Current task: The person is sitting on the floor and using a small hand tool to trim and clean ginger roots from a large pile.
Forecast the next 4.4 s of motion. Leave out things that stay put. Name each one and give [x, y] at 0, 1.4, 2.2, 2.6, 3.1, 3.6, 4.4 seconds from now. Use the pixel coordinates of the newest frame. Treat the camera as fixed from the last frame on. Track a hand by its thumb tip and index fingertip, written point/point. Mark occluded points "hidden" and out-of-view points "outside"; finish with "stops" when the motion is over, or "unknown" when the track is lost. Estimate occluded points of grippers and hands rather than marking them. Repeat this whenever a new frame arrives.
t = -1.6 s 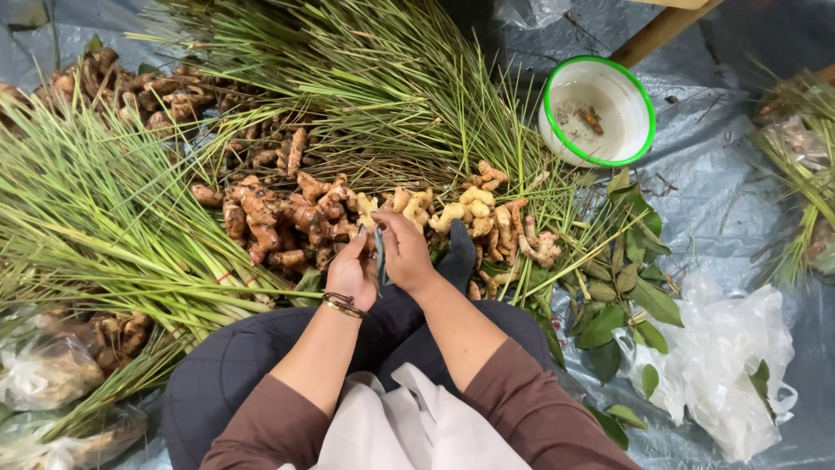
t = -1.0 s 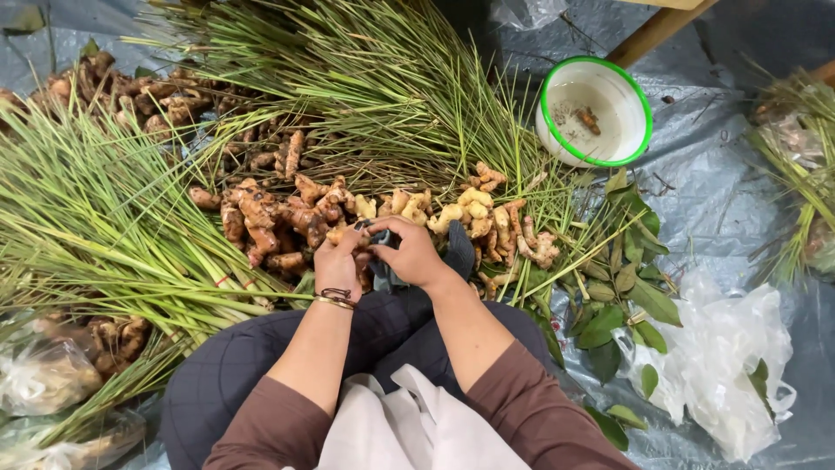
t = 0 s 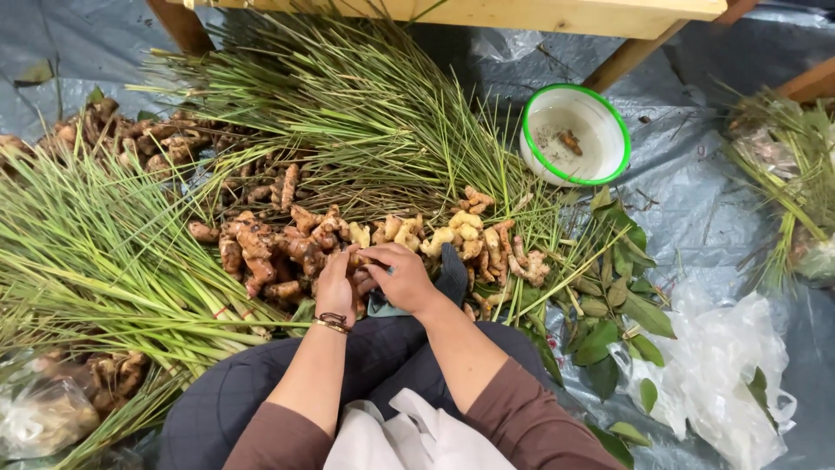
blue-grey cloth: [385, 303] [385, 303] [377, 280] [377, 267] [404, 271] [416, 246] [375, 237]
small brown ginger root: [359, 266] outside hidden hidden hidden hidden hidden
long knobby reddish ginger root: [301, 251] [301, 251] [301, 251] [301, 251] [303, 249] [333, 241] [354, 253]
left hand: [341, 252]/[357, 248] [389, 275]/[397, 278] [406, 324]/[397, 333] [370, 304]/[358, 307] [342, 280]/[341, 253] [328, 240]/[321, 223] [359, 251]/[353, 245]
right hand: [369, 264]/[359, 249] [604, 2]/outside [401, 309]/[389, 293] [390, 280]/[390, 273] [419, 255]/[416, 240] [440, 234]/[446, 220] [388, 239]/[379, 247]

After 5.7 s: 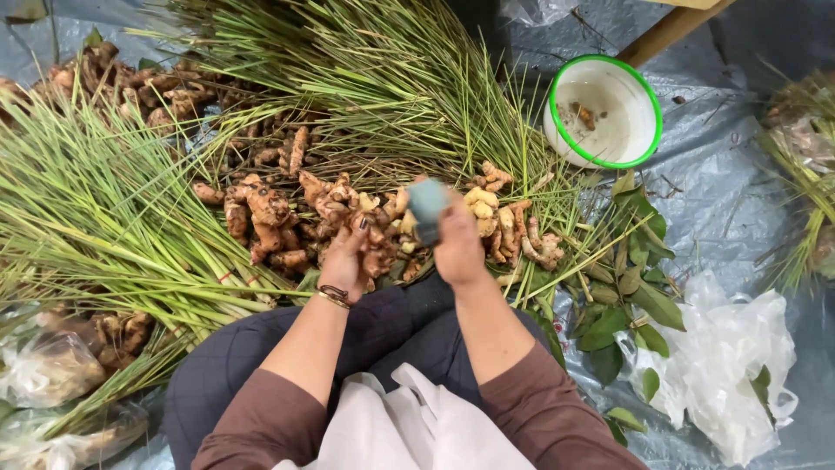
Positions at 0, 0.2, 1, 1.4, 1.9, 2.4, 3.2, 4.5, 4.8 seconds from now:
blue-grey cloth: [427, 209] [369, 225] [369, 234] [391, 249] [379, 251] [413, 222] [428, 208] [420, 221] [451, 215]
long knobby reddish ginger root: [359, 228] [352, 222] [345, 204] [350, 237] [386, 294] [387, 261] [384, 225] [384, 242] [384, 235]
left hand: [359, 230]/[361, 224] [361, 230]/[367, 220] [343, 221]/[345, 215] [354, 231]/[349, 222] [388, 266]/[388, 263] [399, 262]/[378, 226] [394, 244]/[386, 245] [389, 244]/[387, 244] [374, 234]/[372, 246]
right hand: [450, 189]/[419, 185] [378, 238]/[365, 216] [379, 247]/[375, 227] [401, 214]/[395, 228] [372, 241]/[371, 245] [445, 188]/[439, 199] [469, 181]/[454, 178] [466, 185]/[442, 191] [491, 181]/[489, 179]

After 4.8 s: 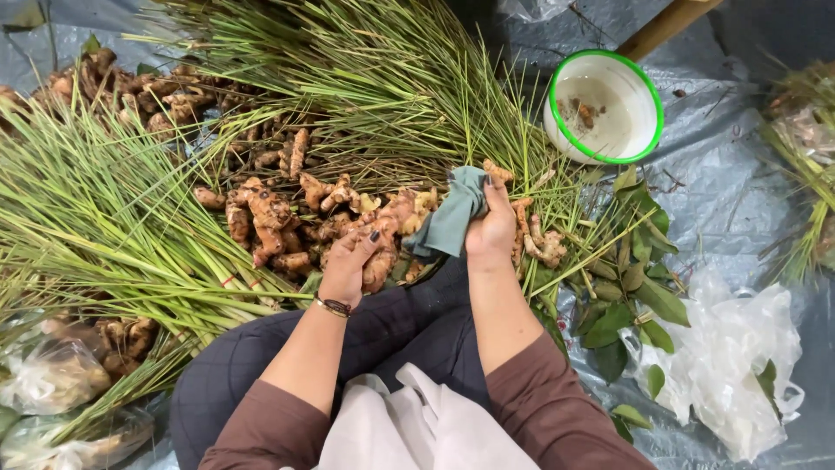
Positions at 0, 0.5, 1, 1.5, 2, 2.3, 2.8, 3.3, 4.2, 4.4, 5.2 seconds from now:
blue-grey cloth: [450, 215] [364, 229] [383, 253] [430, 254] [434, 218] [406, 219] [421, 231] [406, 234] stops
long knobby reddish ginger root: [384, 236] [350, 216] [357, 221] [381, 221] [386, 243] [385, 249] [378, 244] [365, 230] [380, 236] [384, 244] [432, 187]
left hand: [374, 235]/[372, 248] [345, 230]/[354, 218] [329, 222]/[364, 219] [338, 225]/[333, 232] [384, 245]/[389, 241] [388, 253]/[392, 241] [376, 240]/[379, 230] [351, 221]/[367, 223] [370, 225]/[376, 251] [387, 227]/[390, 242] [347, 220]/[367, 215]
right hand: [490, 181]/[487, 178] [379, 249]/[374, 235] [382, 245]/[378, 207] [424, 211]/[423, 205] [455, 192]/[440, 198] [403, 216]/[406, 217] [425, 200]/[416, 197] [482, 354]/[444, 262] [419, 215]/[433, 188] [404, 224]/[406, 198] [485, 177]/[482, 169]

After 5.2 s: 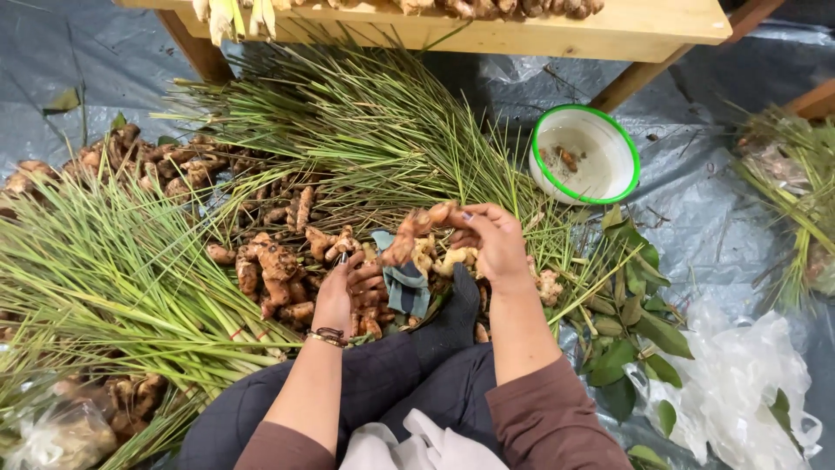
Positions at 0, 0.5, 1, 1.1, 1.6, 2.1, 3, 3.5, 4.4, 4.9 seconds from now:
blue-grey cloth: [403, 281] [403, 281] [403, 281] [403, 281] [403, 281] [403, 281] [403, 281] [403, 281] [441, 252] [572, 367]
long knobby reddish ginger root: [420, 227] [470, 175] outside outside outside outside outside outside hidden hidden
left hand: [343, 263]/[362, 257] [369, 275]/[373, 268] [368, 281]/[373, 270] [370, 281]/[377, 273] [366, 282]/[373, 274] [365, 280]/[373, 272] [365, 279]/[373, 274] [364, 278]/[372, 275] [316, 292]/[318, 281] [338, 416]/[347, 403]
right hand: [468, 214]/[465, 207] [502, 193]/[511, 183] [560, 36]/[585, 11] outside outside outside outside outside [450, 258]/[456, 241] [596, 373]/[602, 369]

